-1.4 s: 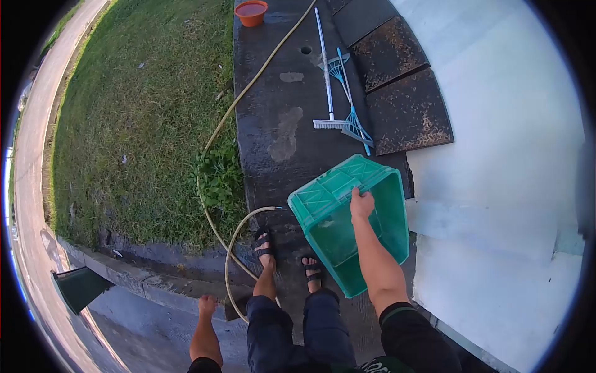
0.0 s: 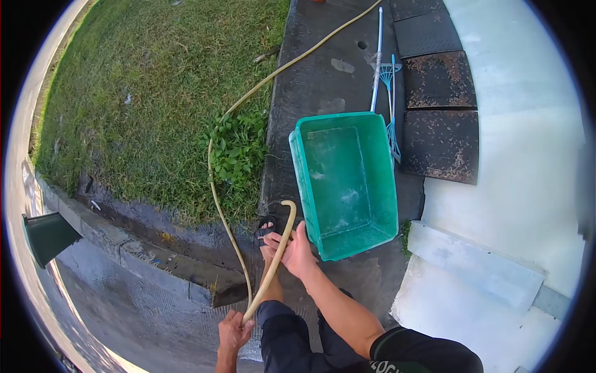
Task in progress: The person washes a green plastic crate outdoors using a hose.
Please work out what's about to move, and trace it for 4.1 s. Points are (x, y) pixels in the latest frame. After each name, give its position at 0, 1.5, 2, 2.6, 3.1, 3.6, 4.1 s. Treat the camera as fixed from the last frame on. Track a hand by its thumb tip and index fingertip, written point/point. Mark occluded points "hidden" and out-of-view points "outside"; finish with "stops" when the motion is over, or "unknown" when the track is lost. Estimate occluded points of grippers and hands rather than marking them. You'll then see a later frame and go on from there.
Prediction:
green plastic crate: (345, 185) (396, 192) (383, 135) (405, 148) (394, 147) stops
yellow garden hose: (266, 283) (349, 347) (354, 345) outside (368, 368) outside (253, 371)
left hand: (254, 318)/(242, 321) (411, 237)/(403, 234) (387, 167)/(382, 178) (389, 227)/(377, 208) (270, 360)/(260, 355) unknown
right hand: (301, 226)/(282, 229) (390, 328)/(390, 316) (397, 316)/(396, 304) (420, 346)/(420, 334) (495, 335)/(494, 327) (455, 364)/(453, 357) (369, 331)/(357, 331)

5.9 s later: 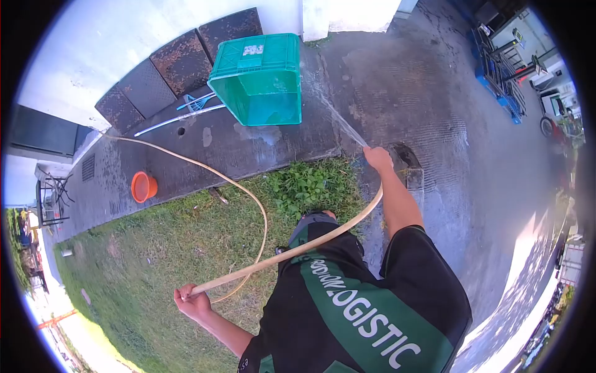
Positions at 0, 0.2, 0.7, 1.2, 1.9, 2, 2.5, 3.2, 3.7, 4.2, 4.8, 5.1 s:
yellow garden hose: (289, 254) (278, 278) (293, 288) (327, 258) (327, 245) (327, 245) (330, 245) (328, 246) stops
left hand: (177, 289)/(184, 296) (170, 290)/(176, 296) (184, 291)/(188, 297) (208, 278)/(214, 283) (215, 285)/(219, 287) (216, 287)/(221, 289) (229, 282)/(231, 286) stops
right hand: (369, 145)/(376, 153) (375, 171)/(382, 177) (385, 187)/(391, 191) (397, 171)/(402, 175) (393, 152)/(397, 157) (392, 148)/(396, 153) (387, 142)/(389, 149) (389, 141)/(392, 148) (388, 149)/(393, 157) (387, 156)/(391, 162) (385, 155)/(388, 162) (383, 145)/(383, 155)

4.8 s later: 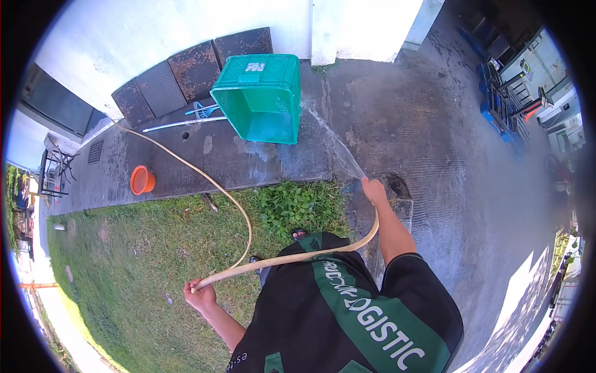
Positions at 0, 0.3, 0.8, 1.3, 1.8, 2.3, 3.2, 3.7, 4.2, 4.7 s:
yellow garden hose: (289, 258) (289, 260) (283, 267) (278, 266) (276, 257) (281, 258) (274, 276) stops
left hand: (197, 280)/(197, 283) (194, 280)/(194, 283) (183, 291)/(185, 296) (185, 307)/(189, 311) (188, 305)/(193, 308) (190, 296)/(194, 299) (187, 315)/(193, 318) stops
right hand: (364, 178)/(368, 186) (361, 167)/(362, 178) (339, 141)/(344, 154) (310, 119)/(321, 132) (320, 99)/(329, 116) (347, 112)/(351, 123) (291, 114)/(303, 120) (296, 120)/(306, 132) (302, 136)/(310, 146) (308, 163)/(317, 173)

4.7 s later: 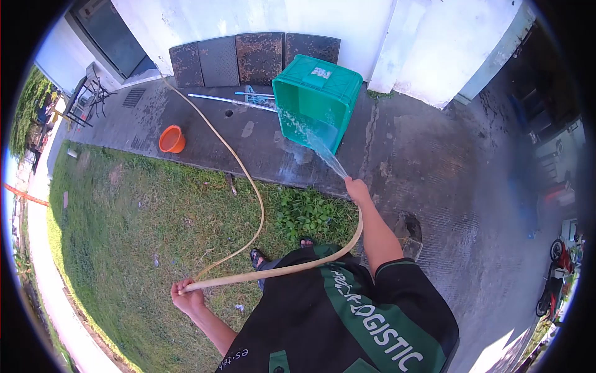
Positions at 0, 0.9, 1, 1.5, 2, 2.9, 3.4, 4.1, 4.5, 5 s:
yellow garden hose: (283, 270) (282, 275) (283, 273) (268, 283) (219, 292) (154, 242) (141, 195) (126, 198) (132, 194) (135, 197)
left hand: (181, 281)/(183, 285) (177, 286)/(180, 289) (177, 285)/(180, 289) (164, 295)/(167, 297) (105, 296)/(109, 301) (76, 266)/(79, 272) (64, 215)/(68, 220) (74, 172)/(74, 176) (75, 175)/(77, 180) (79, 180)/(80, 186)
right hand: (348, 177)/(351, 189) (359, 192)/(355, 205) (357, 194)/(353, 206) (341, 202)/(335, 213) (321, 201)/(313, 211) (278, 176)/(266, 182) (266, 166)/(254, 171) (245, 184)/(235, 189) (248, 189)/(238, 194) (251, 171)/(242, 179)

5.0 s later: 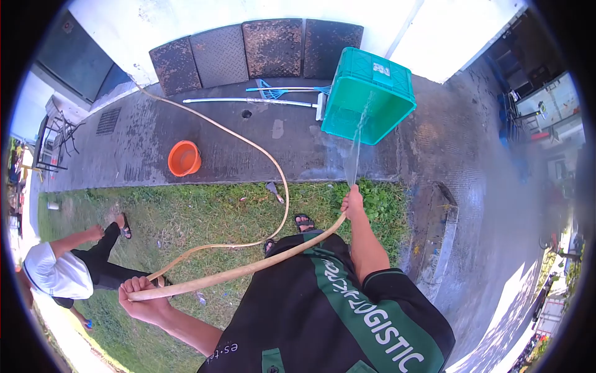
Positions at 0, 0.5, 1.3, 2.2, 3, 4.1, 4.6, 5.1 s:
yellow garden hose: (248, 269) (246, 270) (257, 262) (265, 255) (262, 253) (253, 269) (250, 271) (247, 272)
left hand: (123, 286)/(131, 293) (139, 289)/(142, 289) (144, 278)/(151, 283) (148, 264)/(155, 269) (144, 250)/(150, 257) (143, 266)/(147, 271) (140, 268)/(145, 274) (142, 271)/(147, 276)
right hand: (359, 184)/(351, 195) (367, 177)/(362, 188) (368, 182)/(364, 194) (371, 188)/(368, 198) (368, 200)/(363, 207) (365, 206)/(361, 213) (353, 210)/(351, 219) (345, 215)/(345, 225)

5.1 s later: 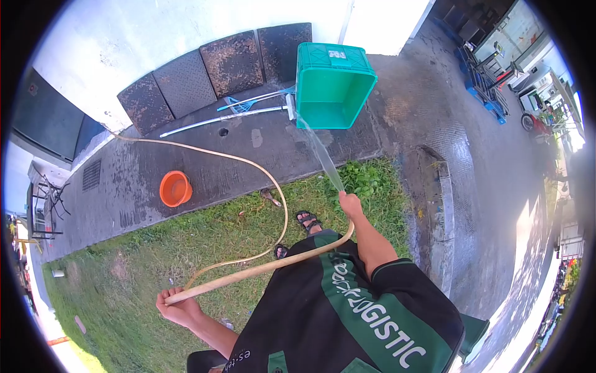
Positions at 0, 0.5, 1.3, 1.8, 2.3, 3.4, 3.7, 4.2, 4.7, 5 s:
yellow garden hose: (266, 267) (266, 270) (264, 264) (264, 263) (265, 265) (279, 272) (303, 248) (331, 150) (357, 148) (353, 146)
left hand: (161, 293)/(167, 298) (163, 298)/(169, 301) (162, 296)/(169, 298) (163, 294)/(169, 297) (165, 293)/(170, 296) (171, 283)/(178, 290) (198, 262)/(203, 267) (305, 115)/(297, 104) (326, 68)/(321, 60) (321, 55)/(319, 50)
right hand: (343, 191)/(346, 202) (342, 190)/(345, 203) (339, 188)/(342, 199) (340, 187)/(341, 199) (343, 184)/(343, 196) (365, 186)/(359, 199) (365, 169)/(362, 180) (365, 137)/(366, 143) (357, 132)/(358, 137) (356, 126)/(356, 133)

